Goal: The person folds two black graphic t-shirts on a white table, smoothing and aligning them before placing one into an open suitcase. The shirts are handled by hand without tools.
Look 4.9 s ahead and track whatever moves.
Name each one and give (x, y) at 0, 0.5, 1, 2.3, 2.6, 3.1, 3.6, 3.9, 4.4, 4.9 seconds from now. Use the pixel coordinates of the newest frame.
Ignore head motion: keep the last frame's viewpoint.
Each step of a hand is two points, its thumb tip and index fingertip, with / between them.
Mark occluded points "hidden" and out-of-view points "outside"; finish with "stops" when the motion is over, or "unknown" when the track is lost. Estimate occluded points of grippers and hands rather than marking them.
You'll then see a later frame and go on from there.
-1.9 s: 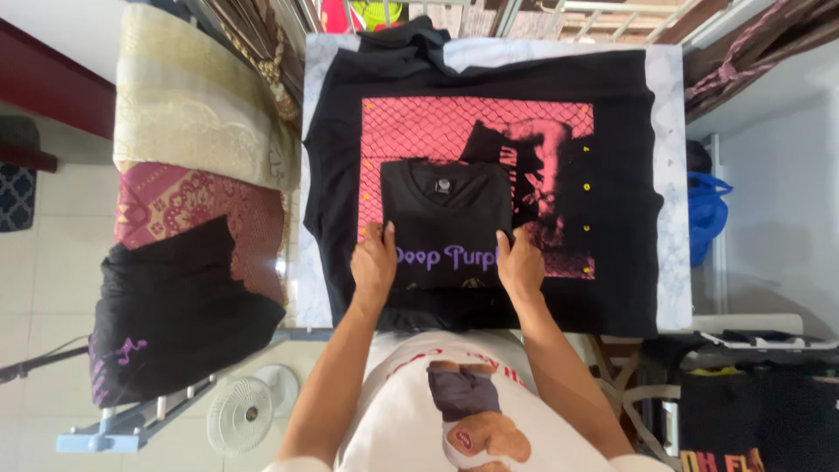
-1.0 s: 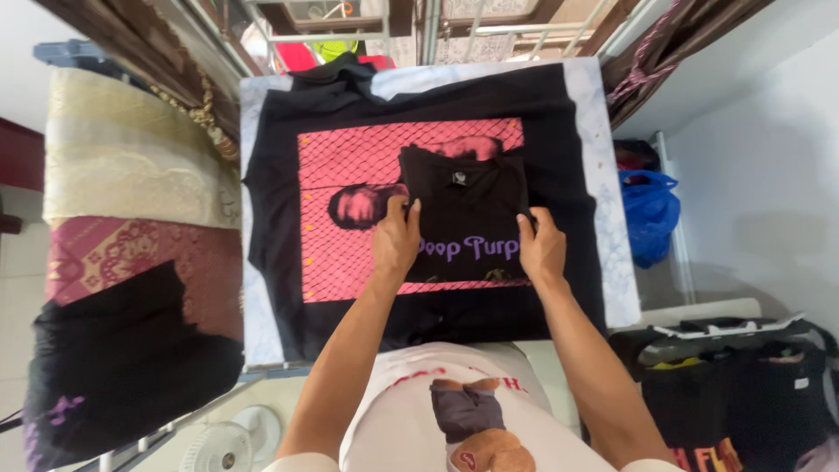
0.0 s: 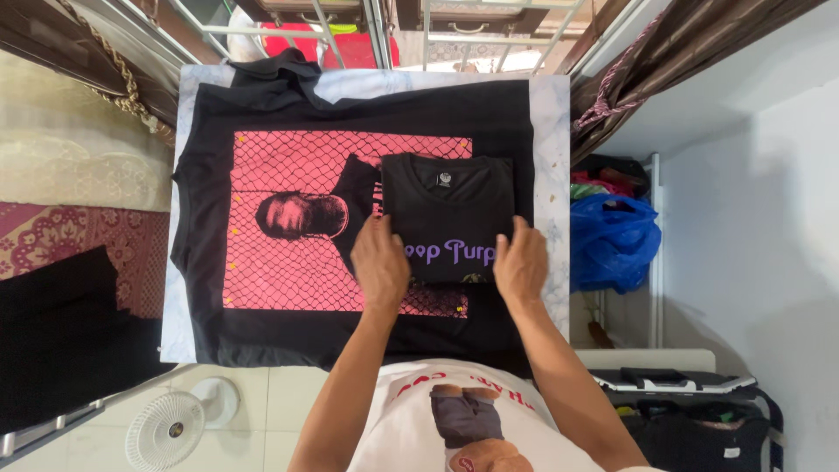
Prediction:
left hand: (395, 235)/(384, 215) (441, 249)/(418, 214) (444, 232)/(419, 203) (466, 226)/(445, 190) (446, 210)/(429, 180) (441, 184)/(426, 152) (439, 182)/(411, 152) (445, 241)/(419, 211) (393, 238)/(375, 223) (388, 231)/(376, 237)
right hand: (500, 236)/(519, 217) (465, 253)/(488, 215) (474, 244)/(493, 211) (459, 188)/(467, 155) (459, 188)/(464, 154) (467, 181)/(482, 147) (478, 175)/(492, 139) (470, 237)/(484, 203) (511, 257)/(519, 240) (505, 248)/(511, 247)

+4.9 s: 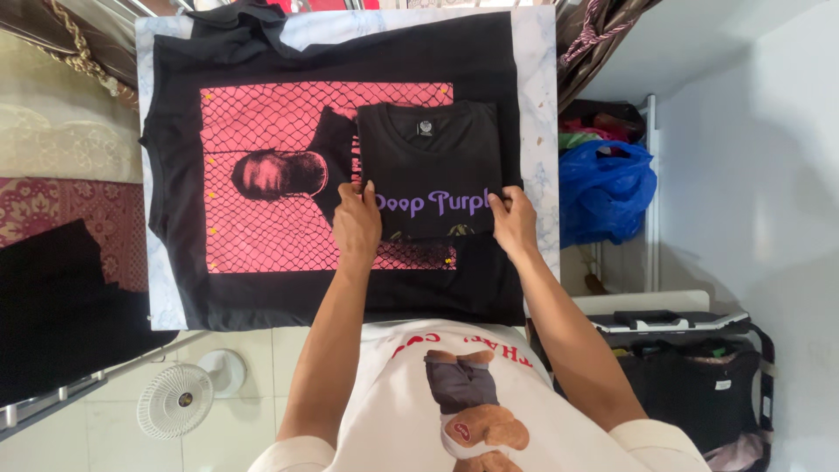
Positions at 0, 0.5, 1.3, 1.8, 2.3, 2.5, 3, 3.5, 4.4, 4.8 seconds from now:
folded black Deep Purple t-shirt: (430, 172) (421, 213) (376, 257) (373, 264) (462, 84) (477, 45) (463, 69) stops
black t-shirt with pink portrait print: (336, 177) (336, 177) (336, 177) (336, 177) (336, 177) (336, 177) (336, 177) (334, 191) (315, 238) (324, 223)
left hand: (370, 184)/(359, 192) (364, 223)/(353, 228) (325, 254)/(311, 252) (322, 249)/(318, 233) (407, 70)/(398, 54) (405, 67)/(387, 48) (356, 203)/(324, 183) (353, 241)/(318, 218) (336, 193)/(317, 159) (314, 168)/(292, 139)
right hand: (491, 197)/(498, 196) (481, 227)/(490, 231) (432, 259)/(449, 256) (431, 259)/(439, 239) (519, 81)/(534, 60) (545, 58)/(566, 38) (432, 197)/(438, 159) (427, 205)/(432, 167) (405, 188)/(418, 148) (458, 157)/(468, 129)

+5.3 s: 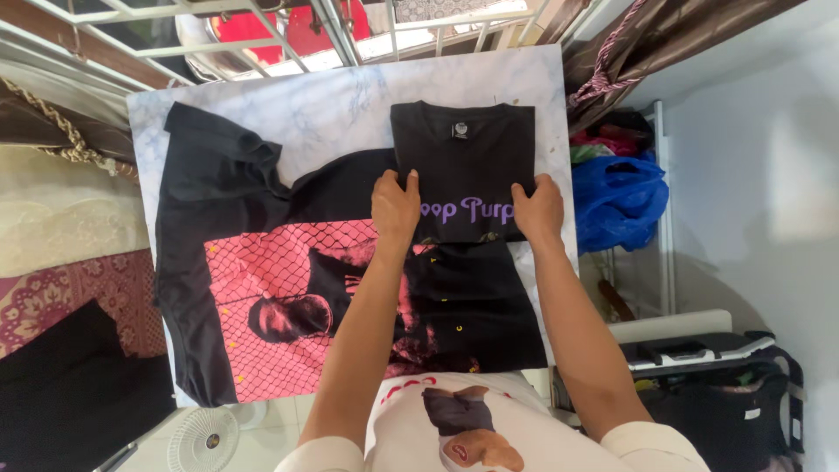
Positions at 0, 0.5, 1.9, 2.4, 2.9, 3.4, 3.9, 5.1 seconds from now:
folded black Deep Purple t-shirt: (464, 172) (503, 118) (454, 204) (454, 204) (467, 185) (496, 103) stops
black t-shirt with pink portrait print: (338, 302) (338, 302) (319, 340) (326, 332) (326, 332) (326, 332) (326, 332) (363, 271)
left hand: (414, 172)/(400, 180) (441, 133)/(425, 127) (371, 307)/(351, 274) (369, 281)/(359, 263) (421, 178)/(402, 180) (456, 201)/(439, 163) (455, 233)/(428, 197) (271, 169)/(242, 138)
right hand: (516, 185)/(534, 185) (560, 131)/(577, 120) (416, 267)/(420, 232) (479, 235)/(501, 211) (523, 183)/(538, 178) (507, 176)/(533, 139) (496, 167)/(516, 129) (522, 139)/(563, 89)

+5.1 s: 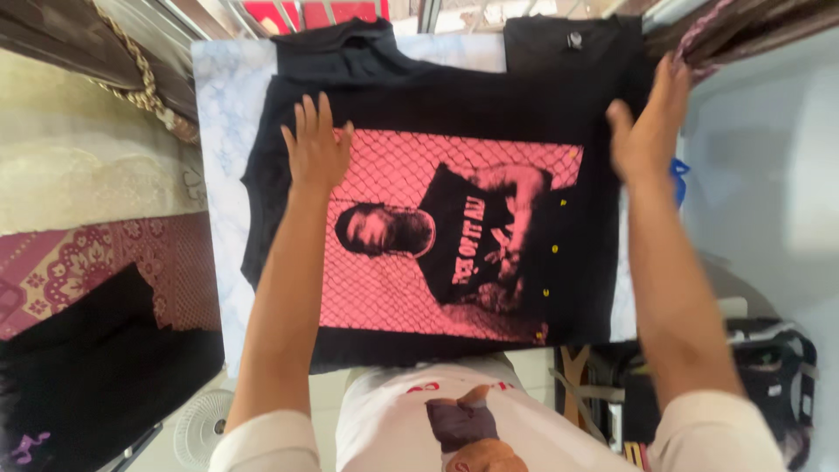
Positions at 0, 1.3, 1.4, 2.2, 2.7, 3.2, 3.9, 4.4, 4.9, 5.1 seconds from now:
black t-shirt with pink portrait print: (443, 233) (427, 224) (427, 227) (435, 208) (434, 219) (434, 219) (434, 219) (434, 219) (428, 222) (427, 217)
left hand: (350, 127)/(320, 95) (377, 133)/(351, 100) (379, 145)/(349, 113) (355, 262)/(322, 241) (345, 287)/(312, 260) (315, 239)/(283, 211) (351, 149)/(328, 117) (357, 101)/(331, 64) (317, 144)/(284, 116) (318, 145)/(283, 116)
right hand: (614, 108)/(670, 57) (608, 103)/(627, 101) (605, 105)/(631, 83) (535, 270)/(553, 242) (535, 296)/(558, 270) (525, 283)/(556, 261) (425, 173)/(439, 133) (423, 113)/(436, 70) (602, 84)/(629, 81) (607, 71)/(627, 73)

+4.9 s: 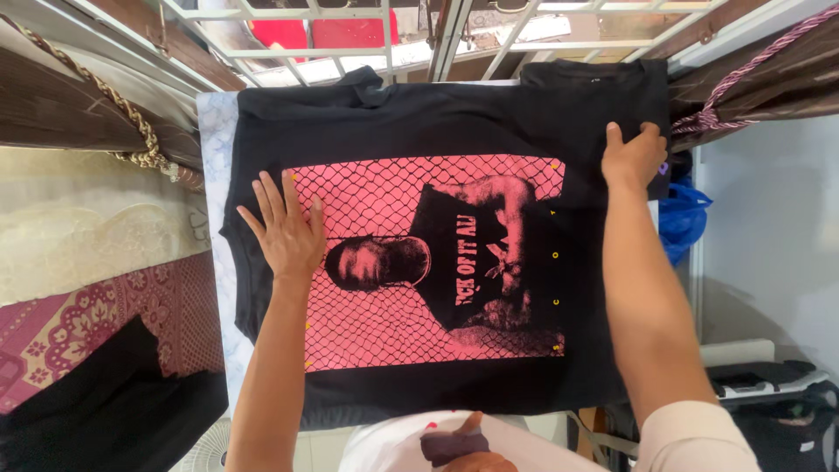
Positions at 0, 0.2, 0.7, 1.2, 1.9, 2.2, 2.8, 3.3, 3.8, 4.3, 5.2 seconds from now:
black t-shirt with pink portrait print: (433, 260) (432, 254) (434, 253) (435, 250) (436, 263) (435, 265) (435, 265) (435, 265) (435, 265) (435, 265) (438, 233)
left hand: (317, 199)/(283, 171) (319, 200)/(283, 172) (315, 205)/(282, 177) (309, 228)/(274, 203) (310, 233)/(275, 210) (312, 248)/(279, 221) (411, 325)/(395, 293) (315, 363)/(292, 334) (421, 373)/(407, 340) (345, 378)/(315, 350) (343, 374)/(300, 354)
right hand: (612, 126)/(641, 124) (618, 112)/(639, 114) (641, 98)/(654, 76) (625, 127)/(640, 115) (640, 125)/(662, 103) (535, 247)/(566, 218) (417, 319)/(416, 288) (542, 358)/(573, 335) (430, 363)/(437, 333) (574, 366)/(604, 339) (625, 355)/(637, 357)

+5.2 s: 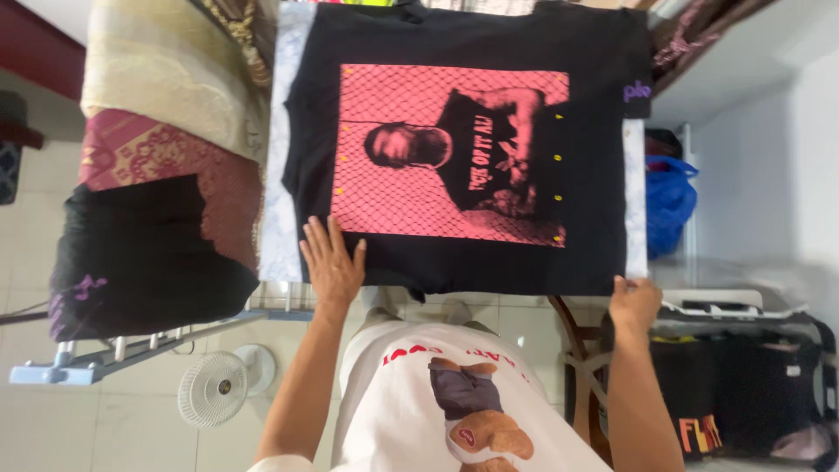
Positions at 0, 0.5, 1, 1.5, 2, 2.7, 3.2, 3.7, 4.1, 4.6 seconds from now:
left hand: (363, 240)/(329, 215) (320, 190)/(295, 172) (290, 182)/(275, 157) (290, 181)/(281, 155) (335, 163)/(318, 132) (351, 125)/(331, 98) (376, 126)/(362, 95) (364, 158)/(349, 129) (370, 201)/(356, 169) (366, 206)/(355, 175)
right hand: (618, 273)/(630, 277) (620, 279)/(634, 273) (352, 233)/(352, 199) (342, 237)/(340, 203) (362, 220)/(370, 188) (417, 225)/(424, 189) (483, 172)/(502, 141) (485, 173)/(504, 139) (391, 211)/(403, 176) (479, 224)/(501, 199)

